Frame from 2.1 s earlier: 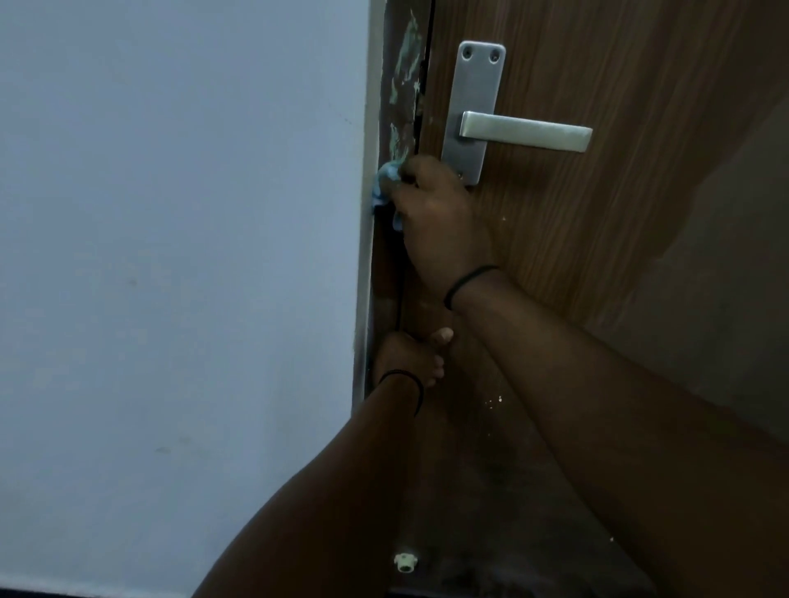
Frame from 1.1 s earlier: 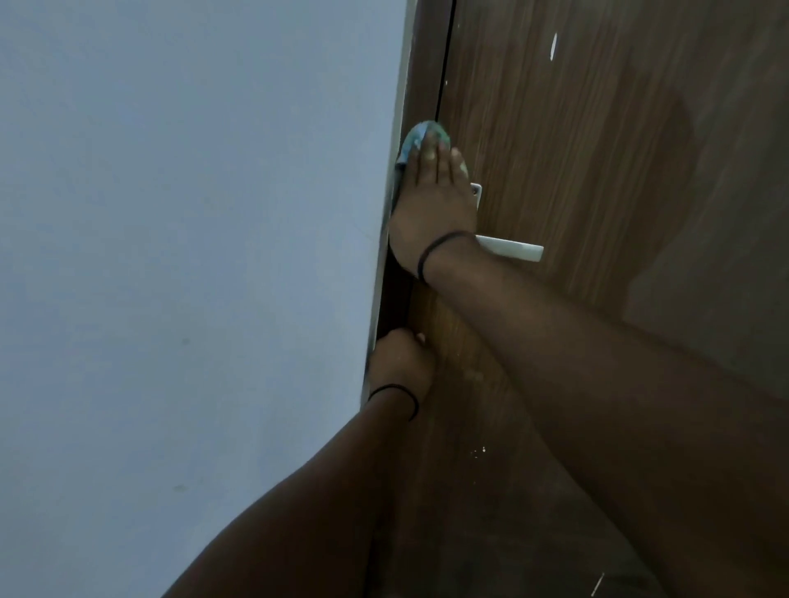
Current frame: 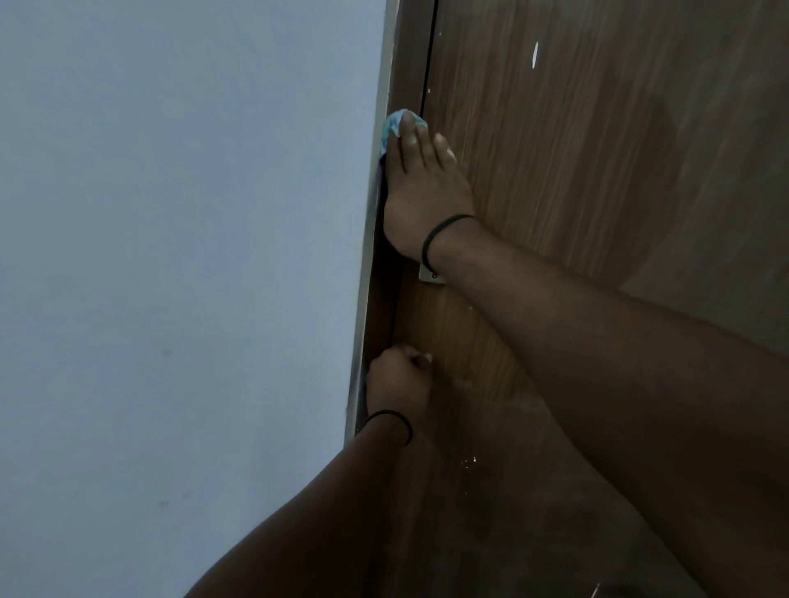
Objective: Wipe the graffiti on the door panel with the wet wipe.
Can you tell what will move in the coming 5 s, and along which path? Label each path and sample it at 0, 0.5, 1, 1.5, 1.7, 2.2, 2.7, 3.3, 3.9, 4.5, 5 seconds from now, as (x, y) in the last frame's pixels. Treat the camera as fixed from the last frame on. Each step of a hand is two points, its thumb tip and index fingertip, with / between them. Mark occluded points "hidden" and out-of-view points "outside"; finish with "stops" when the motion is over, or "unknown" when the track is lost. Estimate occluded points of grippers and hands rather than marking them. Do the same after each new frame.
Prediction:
blue-green wet wipe: (401, 125) (400, 118) (441, 128) (461, 173) (409, 199) (429, 185) (432, 184) (430, 207) (422, 214) (418, 283) (443, 290)
left hand: (425, 351)/(429, 364) (418, 329)/(432, 336) (420, 253)/(428, 266) (414, 258)/(420, 261) (396, 269)/(396, 252) (425, 214)/(412, 183) (421, 206)/(420, 207) (423, 248)/(427, 202) (417, 226)/(419, 213) (427, 293)/(415, 283) (447, 294)/(440, 289)
right hand: (402, 183)/(403, 128) (409, 178)/(398, 122) (442, 181)/(446, 127) (475, 183)/(461, 179) (435, 187)/(420, 192) (460, 162)/(455, 161) (490, 221)/(479, 225) (484, 230)/(477, 249) (486, 229)/(480, 250) (486, 231)/(479, 252) (491, 287)/(480, 291)

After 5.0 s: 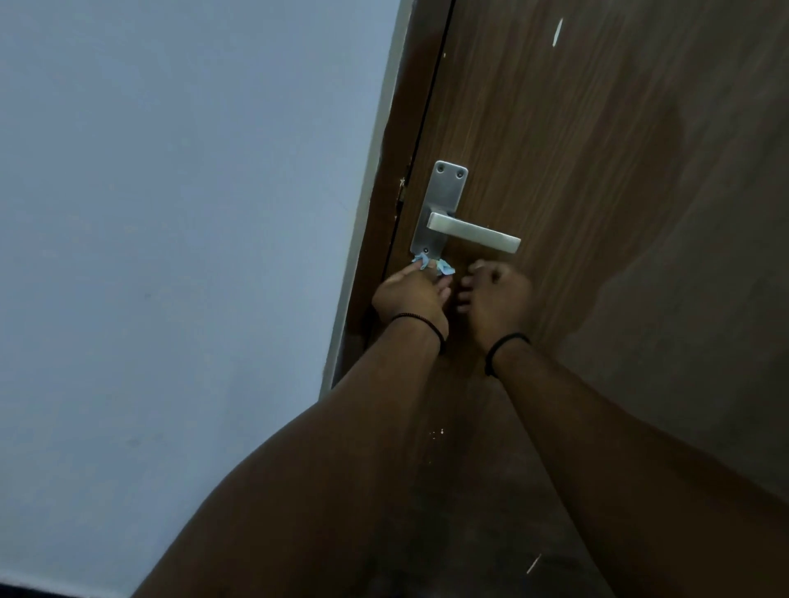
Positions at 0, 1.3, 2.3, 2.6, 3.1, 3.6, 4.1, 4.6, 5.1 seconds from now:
blue-green wet wipe: (433, 265) (445, 246) (468, 200) (466, 160) (467, 169) (431, 205) (430, 212) (468, 226) (504, 238)
left hand: (436, 270)/(430, 264) (427, 237)/(418, 246) (427, 241)/(414, 215) (425, 243)/(411, 212) (405, 226)/(414, 197) (407, 206)/(424, 206) (420, 221)/(427, 219) (403, 217)/(411, 216) (423, 206)/(419, 213)
right hand: (480, 268)/(468, 271) (457, 249)/(451, 253) (482, 207)/(489, 188) (479, 164)/(478, 154) (482, 163)/(475, 156) (445, 197)/(429, 192) (440, 208)/(441, 212) (432, 216)/(429, 205) (511, 230)/(506, 227)

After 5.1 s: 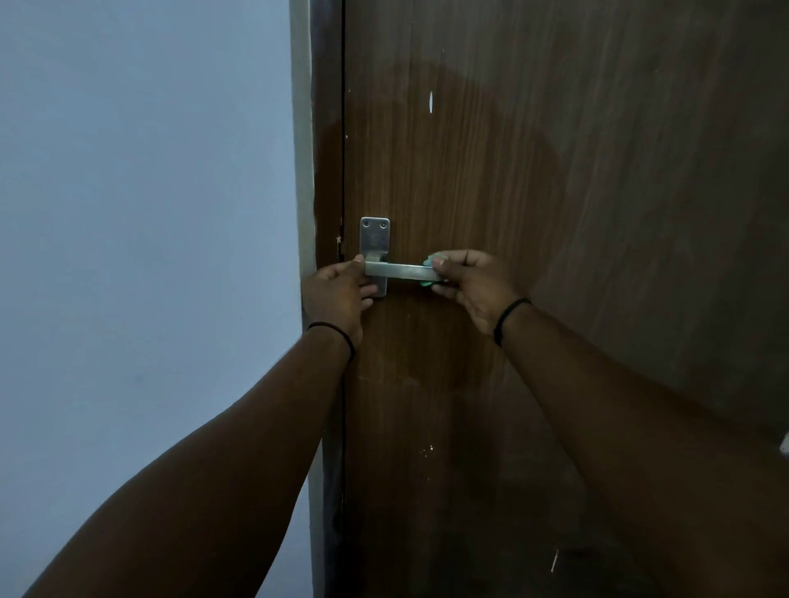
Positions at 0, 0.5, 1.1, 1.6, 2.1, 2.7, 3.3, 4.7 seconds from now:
blue-green wet wipe: (430, 270) (387, 285) (457, 274) (452, 293) (447, 312) (347, 316) (398, 370) (420, 381)
left hand: (357, 258)/(357, 263) (349, 269)/(354, 265) (352, 285)/(368, 267) (332, 288)/(351, 273) (340, 325)/(350, 325) (344, 364)/(349, 378) (352, 392)/(356, 405) (390, 367)/(389, 376)
right hand: (434, 263)/(431, 260) (386, 284)/(386, 272) (464, 277)/(465, 263) (353, 276)/(343, 275) (448, 314)/(439, 306) (358, 346)/(350, 327) (406, 383)/(400, 375) (426, 388)/(418, 385)

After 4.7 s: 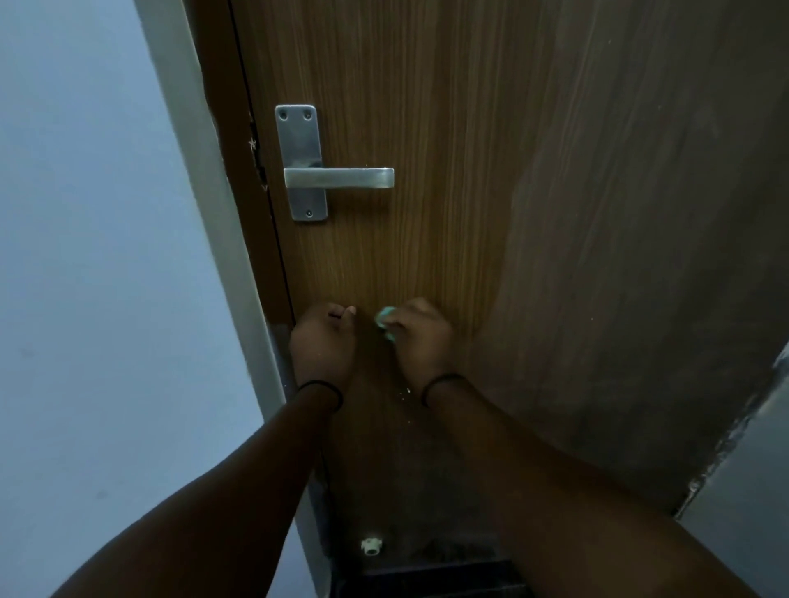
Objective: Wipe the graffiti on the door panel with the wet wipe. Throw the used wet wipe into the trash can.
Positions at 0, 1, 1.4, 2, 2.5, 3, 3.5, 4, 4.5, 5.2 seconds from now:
blue-green wet wipe: (386, 321) (354, 293) (497, 95) outside (297, 82) (382, 151) (432, 171) (505, 222) (630, 131) outside
left hand: (348, 308)/(348, 318) (307, 341)/(316, 342) (323, 212)/(329, 217) (269, 140)/(277, 145) (258, 174)/(274, 170) (272, 208)/(268, 180) (421, 178)/(393, 121) (488, 208)/(494, 206) (628, 120)/(619, 136) outside
right hand: (394, 327)/(384, 325) (361, 309)/(352, 305) (507, 96)/(496, 80) outside (313, 80)/(296, 82) (388, 127)/(368, 130) (432, 157)/(438, 135) (507, 235)/(500, 211) (632, 138)/(616, 133) outside

